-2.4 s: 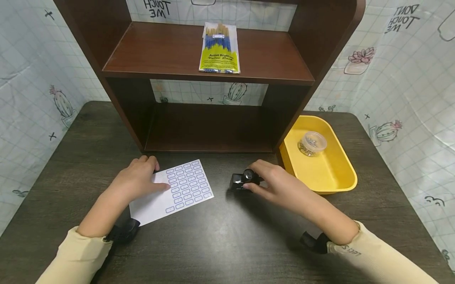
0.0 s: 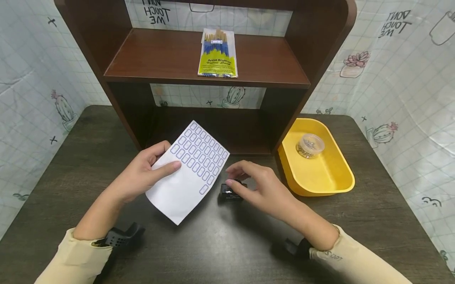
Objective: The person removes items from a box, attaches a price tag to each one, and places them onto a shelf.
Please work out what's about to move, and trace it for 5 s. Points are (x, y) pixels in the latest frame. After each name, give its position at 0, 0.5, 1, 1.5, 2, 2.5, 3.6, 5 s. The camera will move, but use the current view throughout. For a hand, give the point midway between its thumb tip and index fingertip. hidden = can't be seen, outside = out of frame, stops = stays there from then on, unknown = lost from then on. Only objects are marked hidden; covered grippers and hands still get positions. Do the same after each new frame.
white sheet of blue-bordered labels: (186, 170) (203, 162) (206, 167) (207, 170) (209, 167) (207, 165) (196, 166) (172, 201)
small blue-bordered price sticker: (204, 189) (226, 174) (235, 175) (236, 176) (237, 175) (235, 176) (236, 177) (245, 182)
left hand: (187, 164) (202, 150) (218, 170) (218, 173) (218, 171) (215, 168) (198, 167) (174, 188)
right hand: (235, 178) (237, 174) (242, 174) (243, 178) (247, 175) (247, 177) (248, 180) (257, 184)

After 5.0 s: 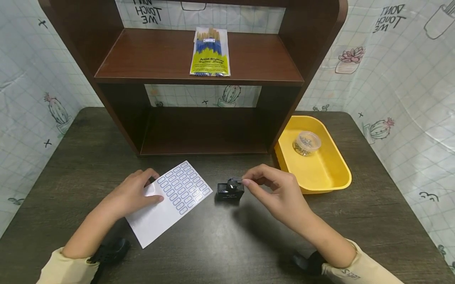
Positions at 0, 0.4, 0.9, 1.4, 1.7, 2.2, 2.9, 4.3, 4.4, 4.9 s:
small blue-bordered price sticker: (240, 181) (240, 182) (242, 186) (237, 197) (234, 201) (231, 200) (230, 200) stops
left hand: (170, 189) (169, 188) (185, 181) (210, 186) (224, 189) (236, 191) stops
right hand: (252, 183) (253, 184) (256, 190) (249, 200) (246, 203) (244, 204) (243, 203) (247, 197) (245, 193) (242, 190)

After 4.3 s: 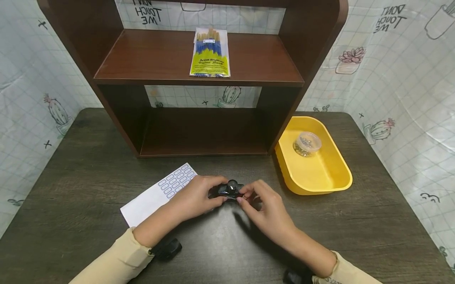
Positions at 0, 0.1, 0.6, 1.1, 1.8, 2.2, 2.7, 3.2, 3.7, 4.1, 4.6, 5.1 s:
small black ink bottle: (230, 190) (230, 191) (230, 190) (230, 191) (230, 192) (230, 192) (229, 191) (217, 177) (198, 153) (187, 142) (184, 141) (182, 142)
small blue-bordered price sticker: (232, 198) (231, 198) (231, 198) (232, 198) (229, 198) (226, 194) (221, 189) (216, 184) (196, 156) (186, 146) (183, 146) (181, 147)
left hand: (236, 193) (236, 193) (237, 193) (235, 191) (158, 147) (124, 130) (134, 121) stops
right hand: (247, 198) (246, 194) (243, 191) (242, 192) (242, 193) (242, 193) (242, 193) (230, 178) (210, 151) (201, 141) (197, 140) (196, 141)

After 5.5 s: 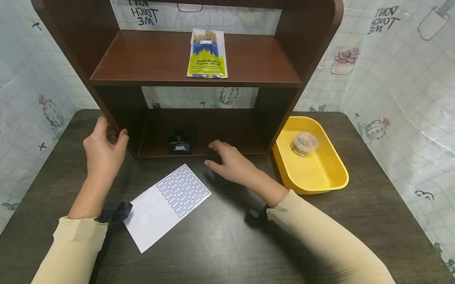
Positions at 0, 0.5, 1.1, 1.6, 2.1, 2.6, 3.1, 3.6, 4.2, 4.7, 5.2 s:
clear round jar of pins: (304, 144) (304, 144) (304, 144) (301, 144) (302, 146) (306, 146) (296, 158) (258, 195) (238, 203) stops
left hand: (130, 125) (130, 125) (130, 125) (130, 125) (130, 125) (130, 125) (130, 125) (130, 126) (130, 126) (131, 125) (149, 170)
right hand: (216, 155) (263, 160) (308, 135) (308, 139) (309, 142) (311, 142) (301, 156) (263, 193) (242, 201) stops

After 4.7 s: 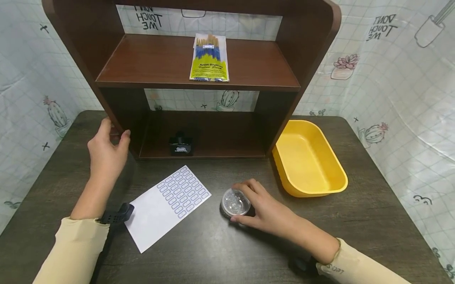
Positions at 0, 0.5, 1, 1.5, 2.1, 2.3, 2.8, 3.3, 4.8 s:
white sheet of blue-bordered labels: (165, 207) (165, 207) (165, 207) (166, 208) (177, 196) (187, 190) (213, 177) (219, 178) (212, 177)
left hand: (133, 126) (150, 170) (169, 192) (170, 193) (186, 183) (198, 180) (226, 175) (232, 177) (223, 176)
right hand: (239, 203) (239, 202) (239, 202) (239, 203) (239, 196) (239, 183) (233, 172) (233, 171) (232, 177)

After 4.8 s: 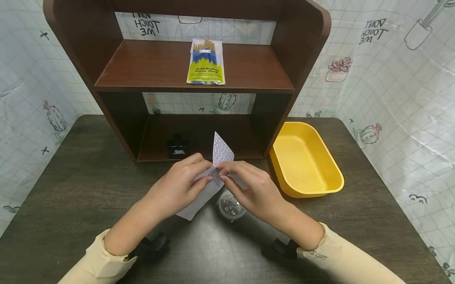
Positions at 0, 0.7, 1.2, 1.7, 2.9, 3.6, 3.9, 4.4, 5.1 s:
white sheet of blue-bordered labels: (209, 177) (177, 194) (172, 210) (171, 213) (171, 208) stops
small blue-bordered price sticker: (218, 170) (236, 180) (246, 199) (247, 208) (237, 222) stops
left hand: (220, 177) (190, 177) (179, 192) (177, 193) (239, 202) (242, 203) stops
right hand: (229, 177) (250, 185) (259, 202) (260, 211) (250, 224) (248, 224) (248, 224) (248, 223) (249, 208)

